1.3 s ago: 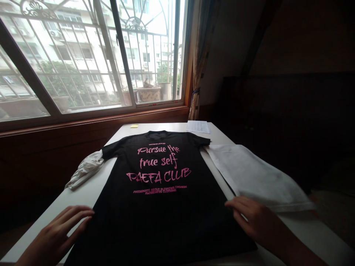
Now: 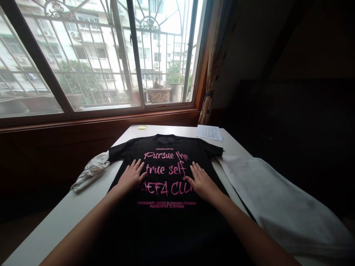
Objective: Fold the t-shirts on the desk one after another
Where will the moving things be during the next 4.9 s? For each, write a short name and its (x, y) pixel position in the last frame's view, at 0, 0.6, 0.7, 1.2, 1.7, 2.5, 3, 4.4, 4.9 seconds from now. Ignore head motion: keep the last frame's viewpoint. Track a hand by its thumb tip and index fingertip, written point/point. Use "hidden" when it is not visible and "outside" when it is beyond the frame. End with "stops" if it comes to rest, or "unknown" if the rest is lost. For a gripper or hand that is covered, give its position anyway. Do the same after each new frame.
left hand: (147, 173)/(144, 163) (142, 168)/(140, 159) (140, 168)/(138, 159) (139, 169)/(137, 159) (136, 172)/(134, 163) (135, 175)/(134, 165) (148, 181)/(151, 169) (142, 176)/(139, 166) (154, 190)/(158, 175)
right hand: (186, 177)/(191, 166) (198, 169)/(204, 161) (199, 169)/(204, 161) (203, 169)/(208, 162) (205, 172)/(210, 164) (206, 173)/(211, 165) (197, 173)/(198, 164) (199, 173)/(200, 165) (200, 173)/(203, 165)

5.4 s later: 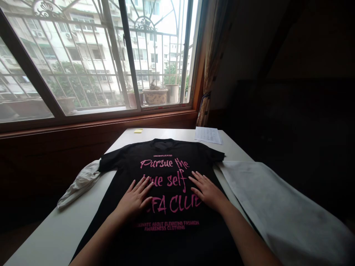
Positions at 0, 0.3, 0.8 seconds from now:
left hand: (151, 199)/(154, 183) (139, 188)/(137, 176) (127, 183)/(127, 174)

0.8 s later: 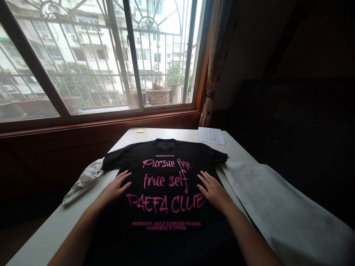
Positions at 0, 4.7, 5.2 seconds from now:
crumpled white t-shirt: (84, 181) hidden (76, 211)
right hand: (198, 186)/(197, 175) (207, 214)/(200, 211) (216, 206)/(208, 198)

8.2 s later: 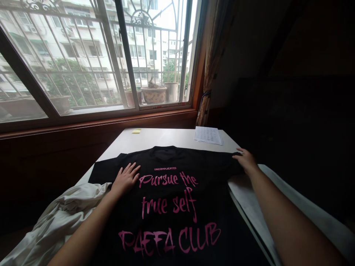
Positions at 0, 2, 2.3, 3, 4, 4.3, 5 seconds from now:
black t-shirt with pink lettering: (171, 218) (168, 215) (169, 215) (170, 214) (166, 213) (165, 211) (171, 207)
left hand: (139, 174)/(140, 166) (105, 164)/(97, 161) (107, 160)/(99, 154) (137, 179)/(142, 163) (111, 189)/(114, 187) (110, 190)/(114, 190) (115, 192)/(115, 192)
right hand: (231, 155)/(235, 148) (191, 160)/(195, 154) (192, 160)/(195, 155) (192, 161)/(194, 155) (147, 164)/(149, 158) (137, 160)/(135, 155) (131, 159)/(133, 150)

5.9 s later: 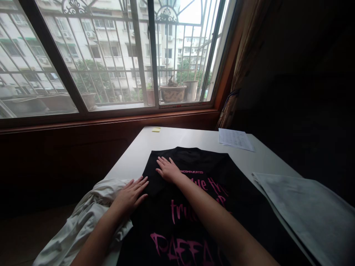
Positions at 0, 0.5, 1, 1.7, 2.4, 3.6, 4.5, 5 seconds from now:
black t-shirt with pink lettering: (194, 217) (194, 217) (194, 217) (194, 216) (199, 199) outside outside outside
left hand: (147, 196)/(151, 183) (147, 195)/(151, 183) (153, 164)/(153, 160) (157, 154)/(156, 153) (160, 127)/(157, 125) unknown
right hand: (155, 170)/(155, 161) (224, 166)/(223, 159) (228, 167)/(228, 161) (226, 154)/(226, 152) (239, 130)/(245, 129) outside outside outside

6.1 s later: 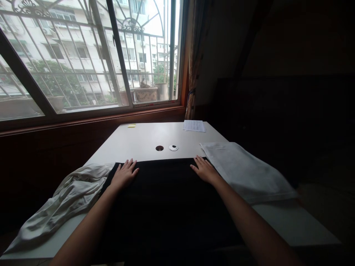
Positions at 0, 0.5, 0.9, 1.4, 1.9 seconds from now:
left hand: (138, 169)/(136, 161) (133, 168)/(129, 161) (148, 171)/(148, 162) (145, 170)/(144, 161) (133, 168)/(131, 161)
right hand: (192, 165)/(195, 158) (195, 165)/(199, 158) (181, 164)/(184, 156) unknown

